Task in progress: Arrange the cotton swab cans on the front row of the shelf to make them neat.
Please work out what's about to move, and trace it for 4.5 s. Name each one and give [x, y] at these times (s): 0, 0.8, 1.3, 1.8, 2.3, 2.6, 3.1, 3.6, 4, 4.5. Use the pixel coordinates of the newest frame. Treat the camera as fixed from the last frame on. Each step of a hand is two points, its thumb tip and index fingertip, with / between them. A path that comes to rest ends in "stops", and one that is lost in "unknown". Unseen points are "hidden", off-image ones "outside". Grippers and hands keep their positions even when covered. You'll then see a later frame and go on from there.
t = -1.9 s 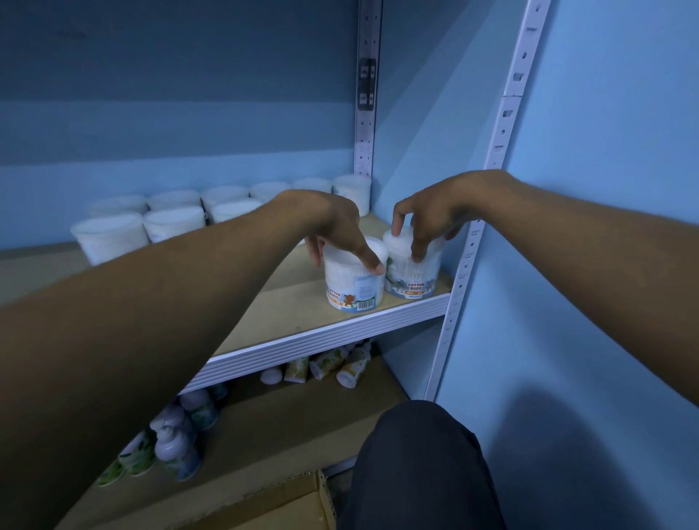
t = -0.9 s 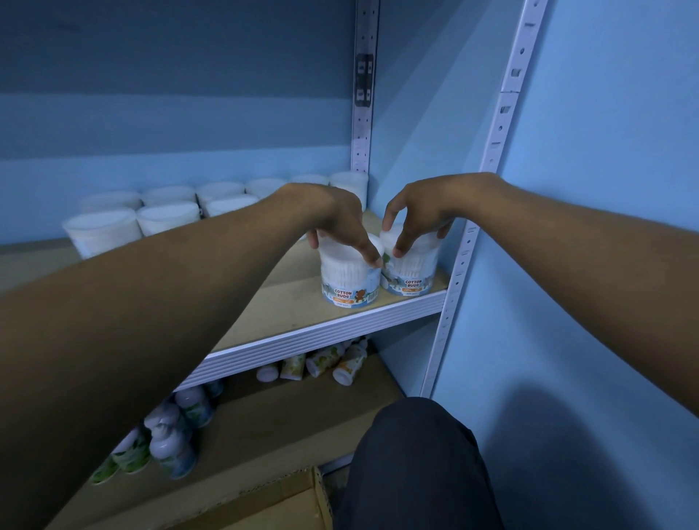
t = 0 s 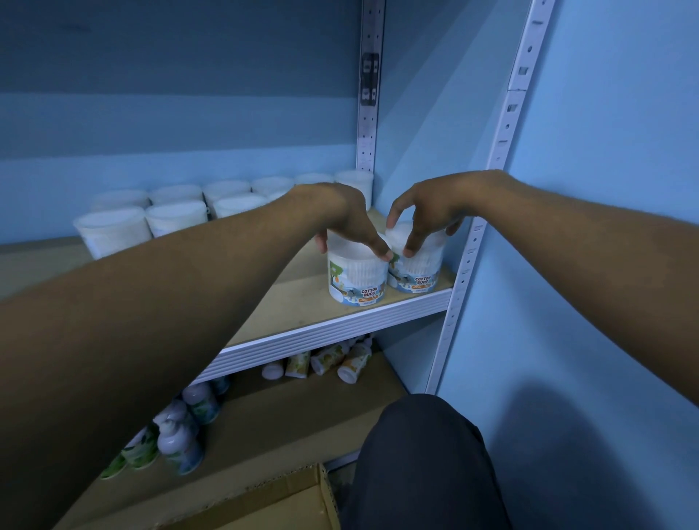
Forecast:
cotton swab can: [415, 260] [413, 260] [375, 271] stops
cotton swab can: hidden hidden hidden [284, 214] [284, 214] [288, 216] [287, 220] [287, 232] [286, 243] [282, 264]
cotton swab can: [240, 205] [240, 205] [240, 205] [240, 205] [240, 205] [227, 216] [225, 220] [215, 232] [206, 246] [191, 276]
left hand: [392, 256]/[350, 230] [389, 258]/[357, 232] [308, 225]/[292, 198] [246, 220]/[240, 189] [260, 221]/[256, 187] [261, 220]/[261, 190] [261, 224]/[261, 195] [255, 240]/[260, 205] [250, 253]/[257, 214] [247, 275]/[249, 232]
right hand: [403, 256]/[388, 229] [404, 248]/[393, 229] [337, 215]/[340, 199] [283, 214]/[287, 196] [273, 215]/[277, 187] [269, 213]/[271, 187] [270, 217]/[268, 194] [268, 231]/[266, 203] [262, 239]/[262, 211] [255, 258]/[257, 231]

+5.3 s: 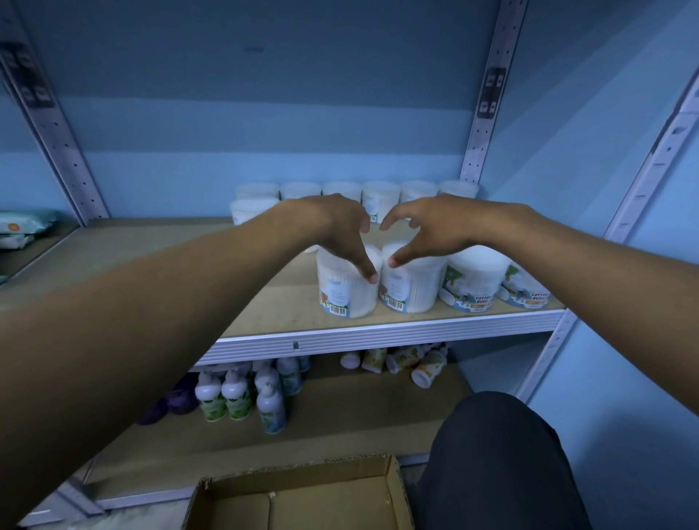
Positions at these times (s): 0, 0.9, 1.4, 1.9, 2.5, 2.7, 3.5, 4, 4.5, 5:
left hand: [382, 277]/[368, 228] [386, 274]/[368, 231] [369, 278]/[365, 244] [373, 274]/[372, 227] [377, 277]/[357, 245] [384, 269]/[359, 236] [382, 277]/[356, 245] [345, 238]/[325, 225] [272, 229]/[269, 194] [269, 225]/[270, 191]
right hand: [385, 264]/[379, 229] [410, 276]/[381, 240] [392, 271]/[387, 243] [391, 266]/[385, 233] [401, 272]/[382, 244] [399, 270]/[381, 237] [407, 275]/[386, 243] [364, 241]/[358, 220] [306, 230]/[311, 204] [284, 223]/[292, 194]

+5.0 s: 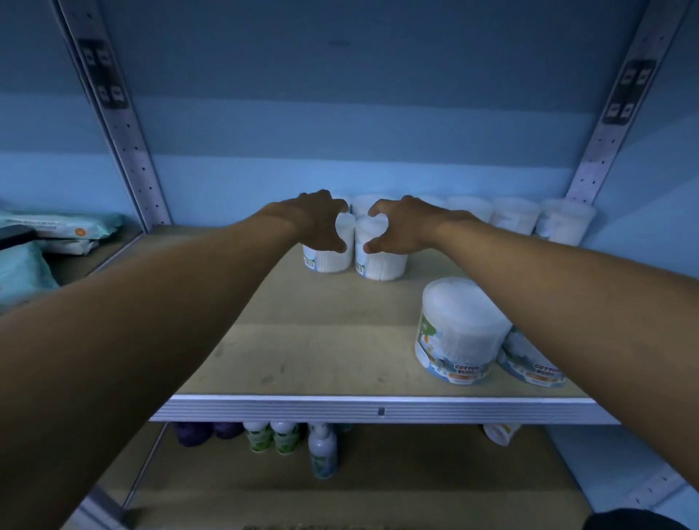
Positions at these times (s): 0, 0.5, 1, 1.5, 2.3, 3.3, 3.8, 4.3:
cotton swab can: [380, 249] [380, 252] [378, 271] [377, 300] [378, 340] [368, 338] [375, 340] [378, 340]
cotton swab can: [328, 246] [328, 248] [321, 262] [311, 286] [298, 321] [283, 333] [290, 335] [291, 337]
left hand: [345, 247]/[346, 206] [344, 242]/[351, 211] [338, 257]/[347, 221] [331, 285]/[339, 240] [323, 327]/[330, 269] [309, 339]/[314, 262] [312, 338]/[304, 282] [306, 337]/[318, 275]
right hand: [363, 247]/[372, 211] [361, 243]/[365, 220] [356, 262]/[362, 232] [349, 287]/[356, 256] [346, 329]/[352, 281] [327, 328]/[338, 267] [368, 339]/[339, 290] [351, 336]/[346, 287]

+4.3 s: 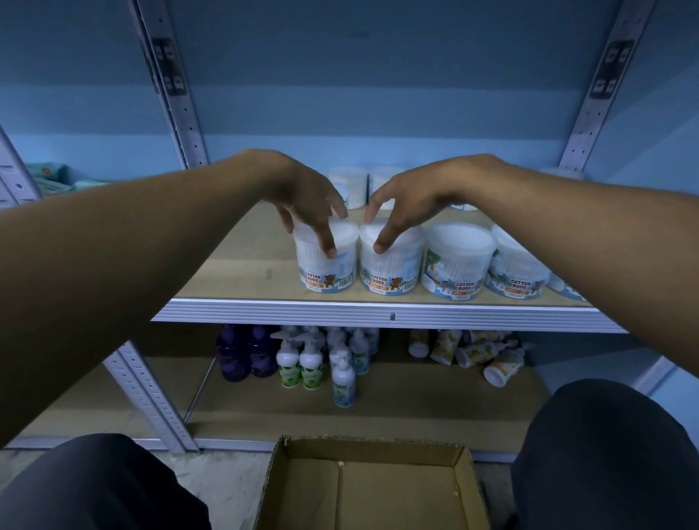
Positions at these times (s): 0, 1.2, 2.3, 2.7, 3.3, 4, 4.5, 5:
cotton swab can: [457, 261] [457, 261] [450, 261] [441, 268] stops
cotton swab can: [391, 258] [409, 270] stops
cotton swab can: [327, 257] [339, 265] [339, 265] [339, 265] hidden hidden hidden hidden
left hand: [338, 254]/[344, 218] [455, 244]/[443, 202] [492, 251]/[466, 216] [502, 211]/[485, 190] [526, 197]/[523, 171] [529, 188]/[527, 160] [526, 187]/[527, 166] [531, 190]/[532, 172]
right hand: [372, 250]/[367, 222] [499, 245]/[464, 208] [510, 251]/[489, 215] [548, 208]/[542, 193] [568, 198]/[562, 177] [543, 179]/[548, 155] [537, 180]/[539, 162] [542, 182]/[539, 166]

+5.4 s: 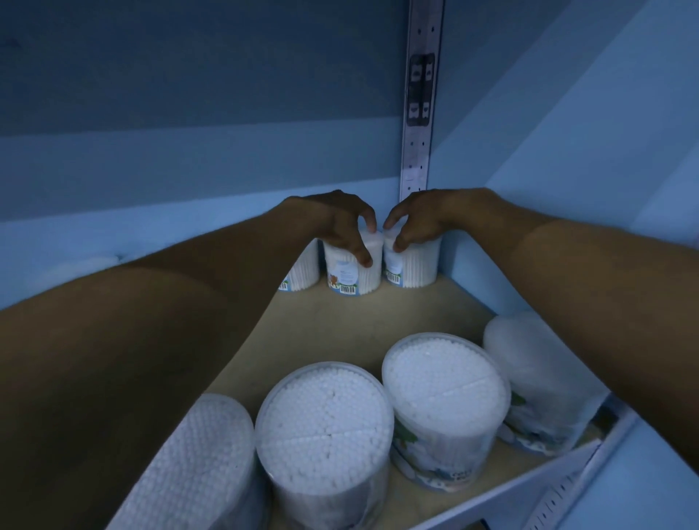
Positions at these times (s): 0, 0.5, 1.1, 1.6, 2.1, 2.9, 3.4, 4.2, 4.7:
cotton swab can: [412, 257] [427, 280] [441, 292] [441, 294] [442, 295] [443, 295] [443, 295] [437, 295] [437, 296]
cotton swab can: [353, 263] [361, 288] [367, 306] [369, 310] [370, 309] [371, 310] [368, 313] stops
left hand: [374, 262]/[375, 229] [389, 280]/[385, 248] [401, 287]/[385, 252] [409, 294]/[376, 264] [401, 300]/[382, 250] [410, 296]/[378, 258] [417, 287]/[362, 257] [410, 296]/[360, 268] [411, 298]/[360, 268]
right hand: [391, 245]/[383, 222] [405, 269]/[395, 242] [400, 270]/[403, 232] [425, 287]/[413, 255] [415, 283]/[421, 247] [419, 285]/[423, 252] [423, 287]/[403, 247] [418, 288]/[401, 257] [419, 289]/[399, 259]

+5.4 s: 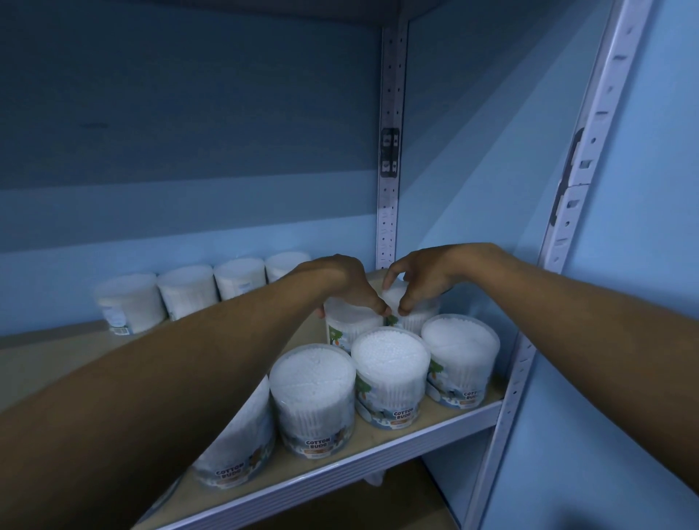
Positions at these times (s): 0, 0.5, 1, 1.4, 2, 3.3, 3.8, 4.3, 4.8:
cotton swab can: [287, 266] [287, 266] [287, 266] [287, 266] [287, 266] [279, 287] [278, 307] [272, 333] [273, 329]
cotton swab can: [239, 278] [239, 278] [239, 278] [239, 278] [239, 278] [235, 295] [226, 317] [216, 343] [213, 340]
left hand: [389, 313]/[354, 294] [393, 318]/[356, 299] [373, 299]/[343, 285] [301, 295]/[283, 275] [257, 291]/[256, 254] [253, 295]/[255, 260] [247, 314]/[250, 278] [243, 322]/[246, 298] [235, 328]/[238, 297]
right hand: [399, 314]/[382, 290] [402, 320]/[386, 291] [388, 301]/[388, 278] [340, 290]/[341, 270] [275, 277]/[280, 251] [272, 280]/[269, 259] [262, 299]/[265, 280] [265, 321]/[257, 301] [257, 319]/[280, 290]

